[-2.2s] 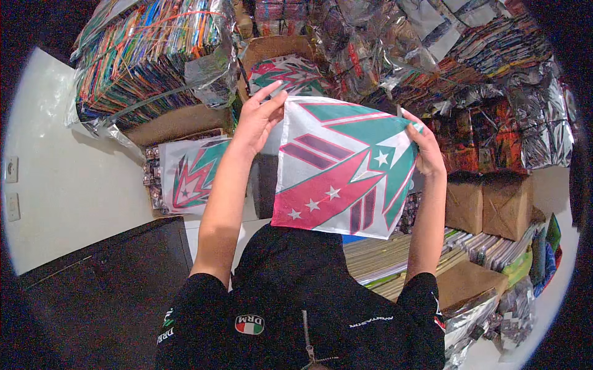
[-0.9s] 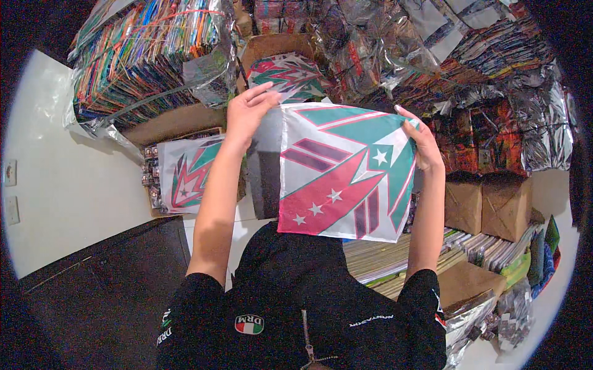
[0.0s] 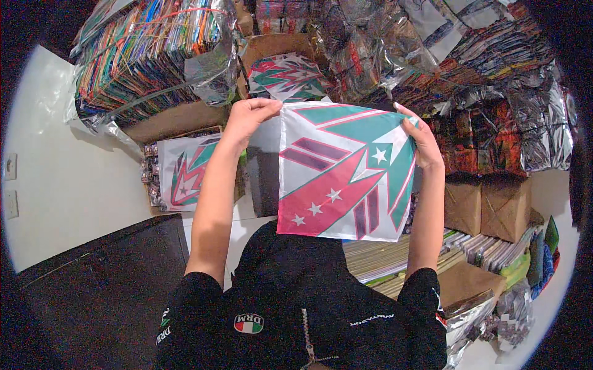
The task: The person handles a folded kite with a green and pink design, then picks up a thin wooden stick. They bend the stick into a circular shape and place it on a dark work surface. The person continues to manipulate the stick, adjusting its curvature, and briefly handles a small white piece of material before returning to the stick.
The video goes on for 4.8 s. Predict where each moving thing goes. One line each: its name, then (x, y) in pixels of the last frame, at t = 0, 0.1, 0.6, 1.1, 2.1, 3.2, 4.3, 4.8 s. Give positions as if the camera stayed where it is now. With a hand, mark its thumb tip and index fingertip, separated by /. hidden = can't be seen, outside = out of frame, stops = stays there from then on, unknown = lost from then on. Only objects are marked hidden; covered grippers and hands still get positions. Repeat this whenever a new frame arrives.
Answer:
green, pink and white kite with stars: (344, 170) (344, 170) (342, 168) (340, 168) (335, 169) (314, 98) (296, 78) (291, 77)
left hand: (278, 105)/(279, 106) (279, 104)/(280, 107) (275, 100)/(273, 96) (274, 101)/(277, 93) (237, 91)/(280, 92) (271, 125)/(267, 112) (270, 116)/(267, 105) (270, 114)/(268, 101)
right hand: (403, 119)/(396, 106) (403, 119)/(396, 106) (405, 121)/(398, 107) (404, 123)/(397, 108) (389, 112)/(381, 102) (357, 67)/(350, 69) (326, 52)/(320, 57) (326, 52)/(320, 58)

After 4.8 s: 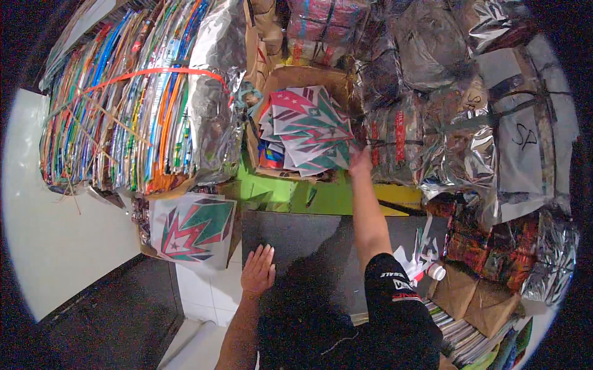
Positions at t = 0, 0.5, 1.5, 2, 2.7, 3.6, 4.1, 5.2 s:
thin bamboo kite frame: (107, 125) (107, 125) (107, 125) (85, 167) (148, 275) (266, 313) (325, 300) (322, 335)
left hand: (272, 265)/(272, 249) (259, 294)/(253, 279) (62, 297)/(64, 268) (56, 301)/(54, 273) outside/(111, 357) outside/(197, 367) outside outside
right hand: (368, 145)/(356, 147) (369, 261)/(343, 237) outside/(260, 369) outside outside/(272, 368) (419, 329)/(420, 323) (434, 303)/(438, 299) (439, 360)/(459, 353)

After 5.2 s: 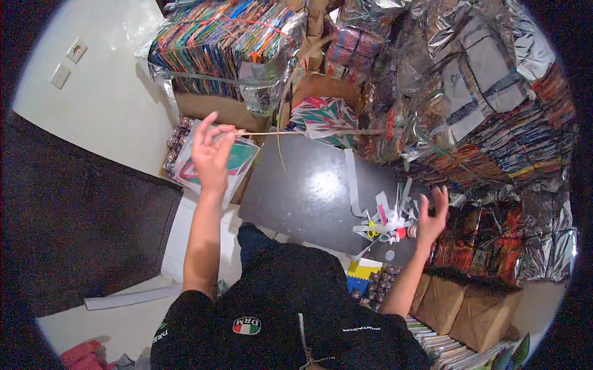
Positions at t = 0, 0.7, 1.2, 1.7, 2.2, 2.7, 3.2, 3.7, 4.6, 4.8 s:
thin bamboo kite frame: (310, 133) (311, 197) (362, 149) (366, 152) (345, 163) (349, 167) (353, 171) (354, 167) (347, 160) (350, 158)
left hand: (233, 136)/(217, 115) (290, 134)/(287, 104) (337, 231)/(333, 210) (331, 224)/(334, 211) (299, 232)/(301, 219) (294, 238)/(297, 225) (295, 236)/(299, 225) (297, 231)/(302, 218) (297, 224)/(300, 213) (298, 224)/(301, 213)
right hand: (423, 200)/(442, 189) (316, 220)/(355, 186) (357, 176)/(388, 160) (365, 184)/(389, 169) (414, 171)/(429, 139) (402, 161)/(413, 127) (401, 162)/(412, 127) (393, 162)/(403, 128) (362, 185)/(366, 149) (378, 162)/(385, 126)

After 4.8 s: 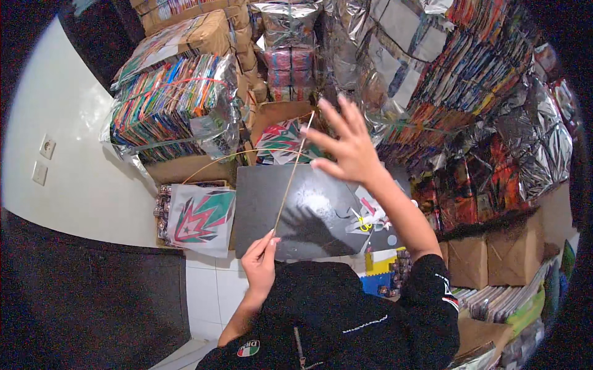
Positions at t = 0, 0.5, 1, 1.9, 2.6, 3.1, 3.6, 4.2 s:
thin bamboo kite frame: (295, 171) (300, 176) (310, 178) (305, 163) (298, 161) (280, 149) (225, 150) (202, 151)
left hand: (273, 242)/(272, 232) (279, 245)/(278, 234) (289, 241)/(288, 230) (287, 232)/(287, 222) (278, 230)/(277, 220) (247, 221)/(249, 209) (189, 222)/(193, 211) (168, 211)/(172, 201)
right hand: (312, 165)/(305, 132) (314, 184)/(311, 147) (320, 221)/(312, 185) (406, 210)/(417, 209) (402, 205)/(410, 208) (360, 169)/(360, 142) (213, 152)/(202, 119) (177, 164)/(168, 135)

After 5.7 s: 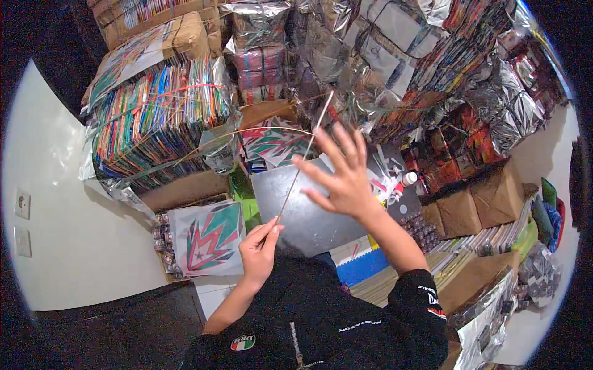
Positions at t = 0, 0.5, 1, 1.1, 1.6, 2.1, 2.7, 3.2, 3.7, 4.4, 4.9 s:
thin bamboo kite frame: (306, 155) (306, 157) (307, 160) (311, 160) (322, 135) (360, 141) (381, 145) (389, 147) (395, 151) stops
left hand: (275, 229)/(275, 218) (274, 227)/(275, 215) (278, 225)/(278, 214) (282, 224)/(283, 213) (315, 201)/(312, 192) (364, 192)/(360, 187) (387, 194)/(382, 188) (396, 197)/(391, 189) (401, 202)/(396, 193) (399, 204)/(394, 194) (398, 206)/(393, 197)
right hand: (304, 188)/(298, 158) (302, 205)/(291, 180) (311, 188)/(306, 164) (315, 189)/(311, 164) (415, 164)/(418, 155) (416, 173)/(421, 168) (415, 172)/(418, 171) (430, 165)/(430, 151) (414, 187)/(408, 173) (411, 188)/(405, 175) (409, 190)/(402, 178)

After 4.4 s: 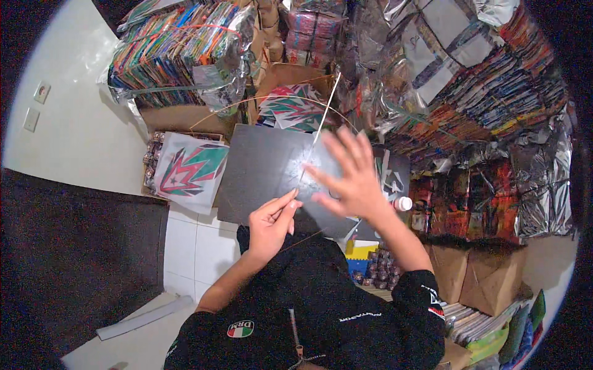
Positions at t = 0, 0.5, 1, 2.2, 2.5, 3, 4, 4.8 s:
thin bamboo kite frame: (318, 134) (315, 131) (316, 142) (326, 148) (338, 147) (335, 130) (340, 128) (325, 127)
left hand: (293, 205)/(295, 190) (288, 206)/(291, 192) (292, 209)/(294, 195) (300, 207)/(303, 194) (307, 208)/(309, 195) (307, 199)/(309, 186) (313, 199)/(314, 185) (277, 203)/(281, 187)
right hand: (316, 192)/(306, 166) (313, 194)/(302, 170) (326, 146)/(321, 120) (320, 201)/(316, 175) (326, 210)/(324, 181) (420, 189)/(427, 187) (397, 202)/(406, 202) (291, 189)/(344, 163)

